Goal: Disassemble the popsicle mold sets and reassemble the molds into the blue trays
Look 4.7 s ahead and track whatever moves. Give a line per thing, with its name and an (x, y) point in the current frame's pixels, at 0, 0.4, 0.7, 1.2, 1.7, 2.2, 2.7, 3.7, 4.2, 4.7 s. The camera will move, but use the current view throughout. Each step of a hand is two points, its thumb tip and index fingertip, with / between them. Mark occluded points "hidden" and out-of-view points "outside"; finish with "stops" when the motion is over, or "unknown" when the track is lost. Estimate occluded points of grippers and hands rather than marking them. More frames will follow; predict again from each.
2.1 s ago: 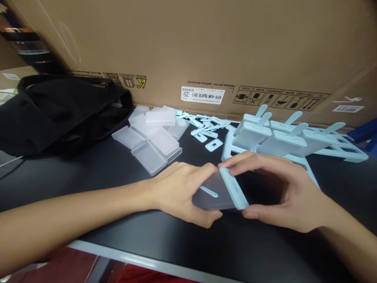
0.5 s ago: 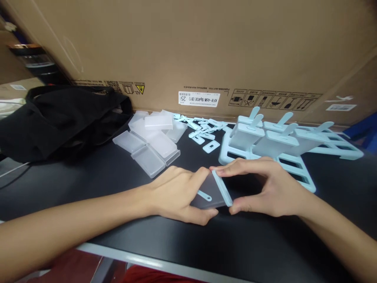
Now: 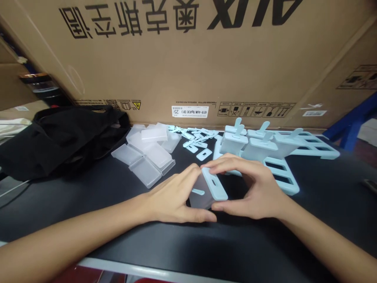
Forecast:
translucent popsicle mold: (201, 193) (213, 179) (234, 177) (232, 183) (236, 174) (290, 152) (283, 160) (285, 159) (283, 160) (289, 158)
blue slotted mold lid: (214, 183) (224, 174) (227, 171) (224, 178) (231, 168) (301, 137) (288, 143) (290, 149) (292, 149) hidden
blue popsicle stick: (197, 191) (200, 166) (186, 163) (225, 167) (230, 161) (307, 126) (294, 136) (304, 144) (305, 144) hidden
left hand: (214, 219)/(207, 180) (196, 168)/(201, 166) (194, 169)/(189, 161) (239, 179)/(232, 173) (227, 158)/(222, 150) (223, 185)/(229, 171) (221, 186)/(229, 176) (221, 187)/(224, 182) (221, 189)/(225, 183) (185, 134)/(179, 129)
right hand: (213, 205)/(211, 175) (220, 190)/(221, 159) (221, 184)/(213, 155) (221, 191)/(216, 164) (223, 182)/(222, 150) (277, 145)/(308, 137) (275, 152)/(306, 137) (295, 151)/(297, 148) (295, 150)/(296, 150) (298, 133)/(305, 142)

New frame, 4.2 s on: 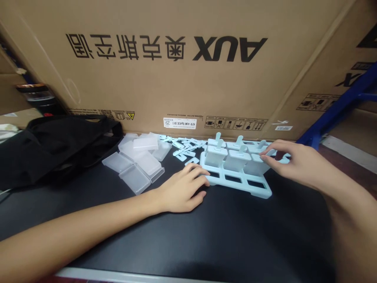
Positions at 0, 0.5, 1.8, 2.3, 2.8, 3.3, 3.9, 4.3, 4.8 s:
translucent popsicle mold: (145, 143) hidden (173, 147) (194, 198) (185, 191) (181, 188) (180, 195) (182, 217) (182, 216)
blue slotted mold lid: (192, 161) (192, 161) (193, 178) (201, 176) (211, 173) (204, 182) (193, 193) (194, 217) (194, 217)
left hand: (204, 194)/(208, 188) (174, 143)/(169, 139) (177, 149)/(171, 137) (194, 210)/(204, 190) (189, 204)/(192, 180) (201, 211)/(195, 172) (199, 211)/(199, 193) (193, 232)/(201, 213) (194, 234)/(200, 213)
right hand: (263, 158)/(265, 159) (259, 145)/(264, 152) (200, 185)/(192, 181) (210, 193)/(208, 192) (213, 174)/(217, 176) (205, 177)/(203, 172) (197, 190)/(193, 179) (196, 164)/(194, 165) (195, 148)/(191, 150)

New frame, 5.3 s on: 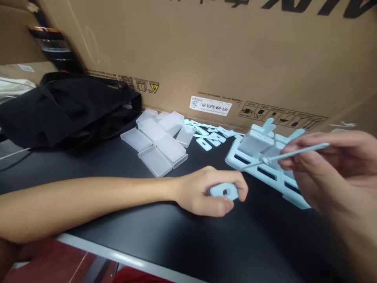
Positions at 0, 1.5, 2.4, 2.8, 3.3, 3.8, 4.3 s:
translucent popsicle mold: hidden hidden (223, 197) (271, 165) (252, 155) (252, 154) (258, 160)
blue slotted mold lid: (224, 192) (223, 189) (238, 197) (287, 152) (262, 144) (257, 144) (261, 151)
blue popsicle stick: (283, 156) (274, 198) (250, 191) (297, 140) (269, 138) (263, 138) (269, 145)
left hand: (234, 217)/(239, 203) (239, 215)/(241, 200) (248, 246)/(258, 185) (238, 190)/(242, 173) (236, 199)/(238, 179) (234, 197)/(236, 177) (235, 196)/(235, 184)
right hand: (287, 154)/(303, 139) (275, 206)/(283, 208) (246, 204)/(234, 189) (285, 162)/(299, 154) (261, 152)/(268, 146) (265, 147)/(264, 152) (280, 153)/(273, 157)

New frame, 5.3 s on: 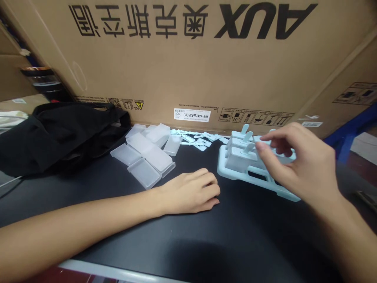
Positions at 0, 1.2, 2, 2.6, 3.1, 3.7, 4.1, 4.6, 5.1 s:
translucent popsicle mold: (173, 145) hidden (198, 130) (224, 195) (221, 194) (212, 185) (211, 186) (206, 187) (205, 185)
blue slotted mold lid: hidden hidden (207, 154) (210, 157) (230, 160) (222, 173) (216, 178) (207, 178) (206, 177)
blue popsicle stick: hidden hidden (210, 168) (199, 166) stops
left hand: (218, 200)/(212, 194) (200, 158)/(193, 155) (199, 141)/(191, 122) (221, 204)/(213, 192) (220, 211)/(229, 187) (214, 198)/(214, 187) (214, 197)/(213, 186) (213, 196)/(205, 195) (212, 194)/(205, 193)
right hand: (259, 146)/(263, 145) (194, 157)/(189, 154) (218, 166)/(218, 170) (214, 165)/(216, 168) (232, 165)/(220, 155) (220, 174)/(226, 169) (213, 173)/(214, 177) (209, 174)/(211, 178) (208, 175)/(209, 181)

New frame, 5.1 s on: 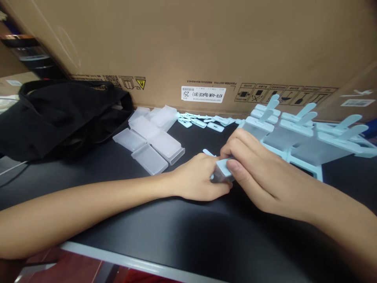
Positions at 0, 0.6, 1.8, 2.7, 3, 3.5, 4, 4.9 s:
translucent popsicle mold: (220, 175) (221, 179) hidden (210, 166) (211, 172) (214, 171) (283, 142) (278, 147)
blue slotted mold lid: (224, 167) (227, 174) hidden (221, 154) (223, 163) (233, 164) (301, 127) (291, 136)
blue popsicle stick: (209, 153) (209, 153) hidden (284, 110) (299, 137) (242, 157) (311, 115) (304, 128)
left hand: (228, 185)/(219, 184) (227, 188)/(230, 181) unknown
right hand: (228, 164)/(227, 171) (228, 170)/(209, 149) (200, 176)/(201, 157) (275, 123)/(276, 123) (304, 138)/(323, 132) (245, 175)/(241, 164) (302, 138)/(318, 128) (309, 141)/(307, 143)

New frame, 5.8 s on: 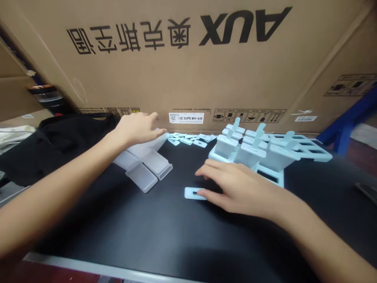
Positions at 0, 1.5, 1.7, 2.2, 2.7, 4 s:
translucent popsicle mold: hidden (200, 189) (201, 188) (199, 184) (191, 187) (201, 211)
blue slotted mold lid: (196, 193) (213, 165) (215, 161) (211, 170) (203, 170) (213, 210)
left hand: (166, 132)/(157, 123) (214, 211)/(209, 180) (214, 208)/(209, 182) (215, 201)/(204, 172) (186, 168)/(204, 160) (218, 232)/(225, 213)
right hand: (204, 189)/(202, 181) (224, 164)/(208, 161) (222, 159)/(212, 159) (219, 172)/(204, 170) (209, 180)/(191, 164) (199, 138)/(194, 138)

